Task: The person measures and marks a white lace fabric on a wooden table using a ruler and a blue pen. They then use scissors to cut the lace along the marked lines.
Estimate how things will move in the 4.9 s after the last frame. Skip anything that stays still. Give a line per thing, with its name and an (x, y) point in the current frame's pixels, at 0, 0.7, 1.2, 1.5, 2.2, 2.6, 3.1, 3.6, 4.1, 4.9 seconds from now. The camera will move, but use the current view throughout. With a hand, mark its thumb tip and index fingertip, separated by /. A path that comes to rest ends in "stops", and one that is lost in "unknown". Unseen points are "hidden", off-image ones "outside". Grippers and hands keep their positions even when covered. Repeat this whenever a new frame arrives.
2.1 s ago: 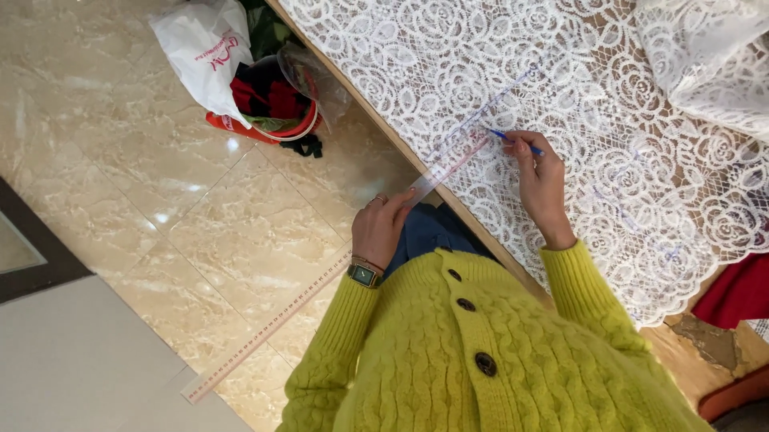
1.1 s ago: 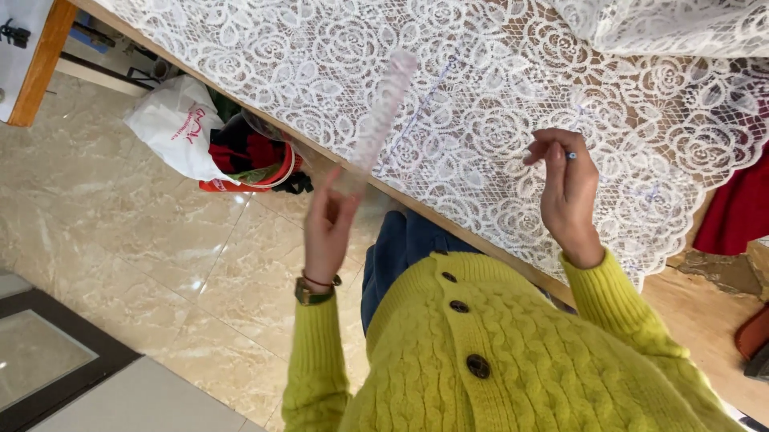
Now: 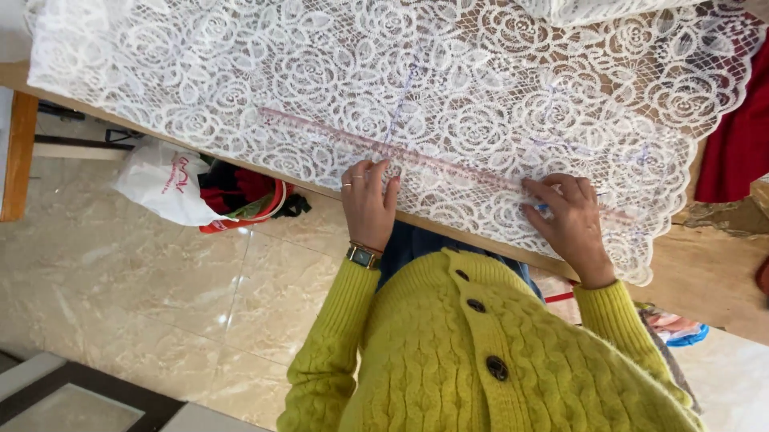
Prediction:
blue pen: (542, 209) (542, 210) (543, 207) (543, 207) (435, 144) (409, 132) (510, 161) (526, 165) (542, 169) (527, 168)
left hand: (396, 174)/(389, 158) (408, 186)/(409, 153) (408, 188)/(410, 152) (408, 187)/(410, 152) (427, 194)/(419, 156) (436, 207)/(432, 165) (431, 203)/(433, 161) (434, 200)/(434, 162) (440, 199)/(439, 166) (455, 180)/(453, 162)
right hand: (527, 202)/(527, 180) (519, 194)/(539, 179) (520, 194)/(541, 179) (518, 194)/(540, 181) (443, 138)/(430, 143) (410, 129)/(404, 135) (495, 157)/(496, 163) (388, 136)/(384, 132) (540, 163)/(535, 165) (523, 168)/(517, 160)

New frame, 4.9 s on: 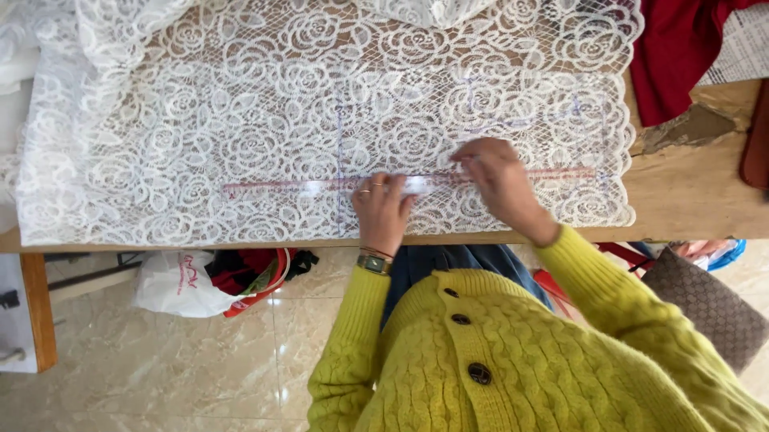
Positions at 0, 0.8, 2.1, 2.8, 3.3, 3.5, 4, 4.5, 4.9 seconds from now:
long clear plastic ruler: (411, 184) (439, 230) (442, 238) (441, 238) (442, 237) (442, 238) (441, 237) (442, 237) (430, 205)
blue pen: (464, 163) hidden (466, 197) (463, 194) (458, 185) (461, 205) (459, 144) hidden hidden
left hand: (413, 195)/(404, 180) (434, 217)/(431, 192) (441, 216)/(442, 163) (442, 216)/(441, 161) (442, 214)/(440, 160) (442, 212)/(440, 160) (443, 211)/(442, 159) (443, 212)/(442, 159) (425, 199)/(406, 138)
right hand: (460, 164)/(452, 160) (440, 247)/(446, 240) (474, 200)/(464, 189) (466, 192)/(462, 182) (456, 188)/(455, 175) (457, 203)/(455, 195) (458, 141)/(457, 147) (481, 269)/(478, 259) (426, 271)/(442, 254)

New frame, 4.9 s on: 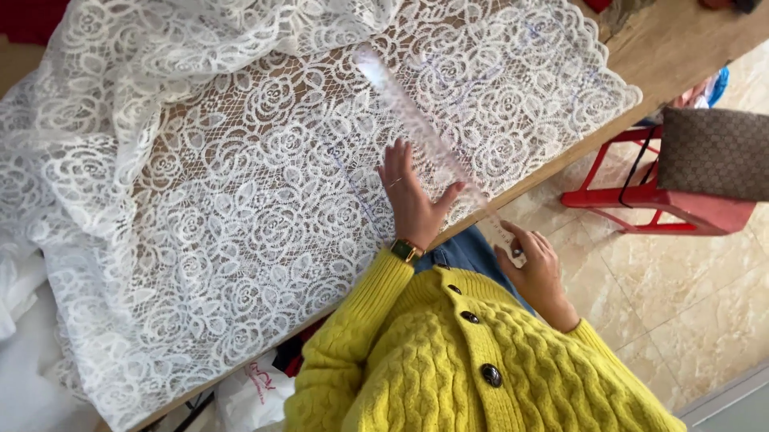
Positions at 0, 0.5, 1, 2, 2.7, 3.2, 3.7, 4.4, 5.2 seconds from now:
long clear plastic ruler: (467, 187) (252, 276) (426, 265) (433, 270) (436, 269) (324, 331) (355, 265) (350, 262) (332, 269)
blue pen: hidden hidden (476, 178) (438, 201) (483, 229) (508, 162) (533, 96) (480, 125) (423, 178)
left hand: (462, 184)/(414, 142) (244, 276)/(259, 257) (429, 256)/(399, 237) (433, 254)/(404, 237) (434, 252)/(406, 238) (243, 386)/(233, 363) (324, 287)/(325, 285) (318, 290)/(308, 287) (314, 281)/(302, 282)
right hand: (496, 247)/(502, 223) (492, 220)/(473, 207) (477, 173)/(453, 180) (433, 211)/(425, 209) (475, 238)/(466, 241) (485, 284)/(457, 267) (476, 149)/(485, 135) (511, 87)/(488, 118) (423, 173)/(418, 181)

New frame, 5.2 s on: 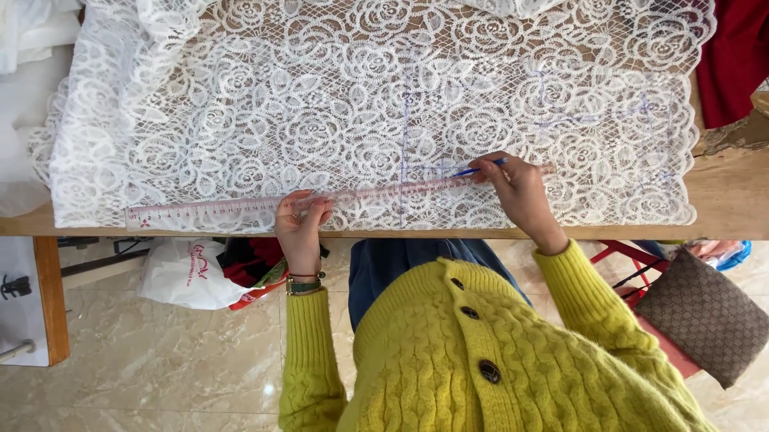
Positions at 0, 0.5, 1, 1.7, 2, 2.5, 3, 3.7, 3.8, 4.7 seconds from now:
long clear plastic ruler: (342, 200) (337, 196) (334, 194) (335, 190) (340, 187) (333, 188) (331, 185) (335, 183) (335, 182) (338, 127)
blue pen: (479, 168) (489, 171) (518, 165) (477, 165) (448, 169) (485, 168) (422, 169) hidden hidden hidden
left hand: (321, 200)/(309, 194) (321, 195)/(308, 188) (321, 195)/(309, 187) (320, 190)/(309, 183) (320, 187)/(308, 180) (306, 185)/(295, 179) (305, 182)/(295, 175) (306, 181)/(296, 175) (305, 181)/(296, 175) (371, 161)/(386, 152)
right hand: (483, 163)/(472, 168) (488, 166)/(480, 170) (523, 159)/(513, 163) (471, 162)/(471, 166) (445, 166)/(443, 167) (486, 162)/(478, 167) (426, 167)/(418, 166) (362, 175)/(362, 179) (376, 176)/(373, 177) (467, 242)/(470, 236)

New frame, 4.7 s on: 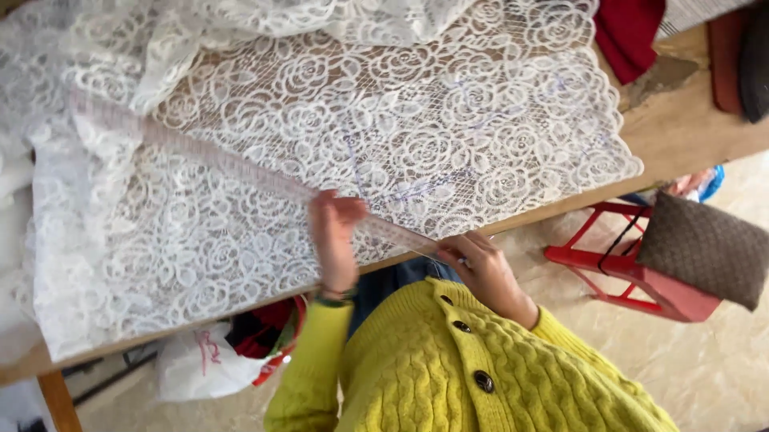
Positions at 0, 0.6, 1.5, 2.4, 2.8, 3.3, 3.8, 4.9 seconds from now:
long clear plastic ruler: (282, 186) (345, 94) (452, 165) (453, 162) (452, 160) stops
blue pen: hidden (401, 282) (462, 195) (403, 199) (462, 182) (422, 188) (439, 184) (395, 190)
left hand: (322, 206)/(334, 194) (285, 143)/(298, 135) (338, 193)/(355, 177) stops
right hand: (435, 253)/(436, 246) (413, 274)/(403, 255) (459, 198)/(461, 183) (399, 202)/(404, 189) (462, 185)/(459, 178) (413, 192)/(415, 186) (439, 185)/(432, 178) (405, 194)/(398, 187)

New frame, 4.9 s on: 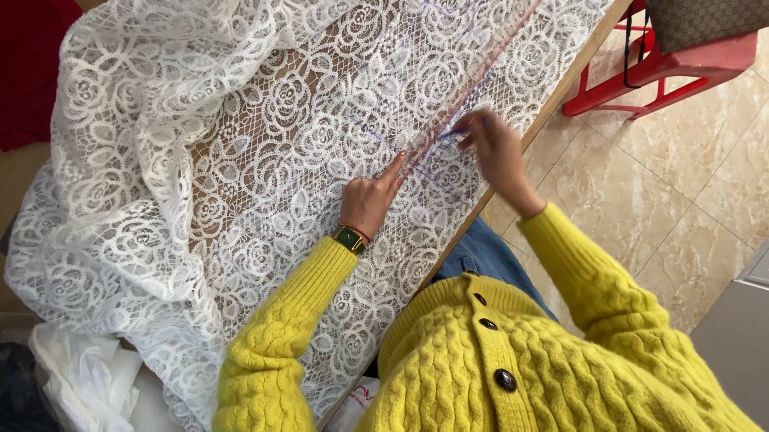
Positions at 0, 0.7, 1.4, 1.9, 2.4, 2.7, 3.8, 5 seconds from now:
long clear plastic ruler: (473, 74) (451, 63) (413, 138) (581, 97) (558, 72) (510, 70) outside outside
blue pen: (457, 133) (476, 246) (628, 183) (728, 141) (699, 75) (704, 6) outside outside
left hand: (398, 181)/(400, 155) (398, 183)/(393, 154) (504, 148)/(485, 143) (688, 100)/(686, 95) (628, 63)/(628, 64) (574, 56)/(573, 52) (625, 22)/(606, 9) (625, 34)/(610, 7)
right hand: (470, 128)/(457, 129) (478, 253)/(468, 246) (627, 179)/(608, 170) (708, 126)/(690, 124) (655, 103)/(669, 65) (623, 68)/(627, 39) outside outside

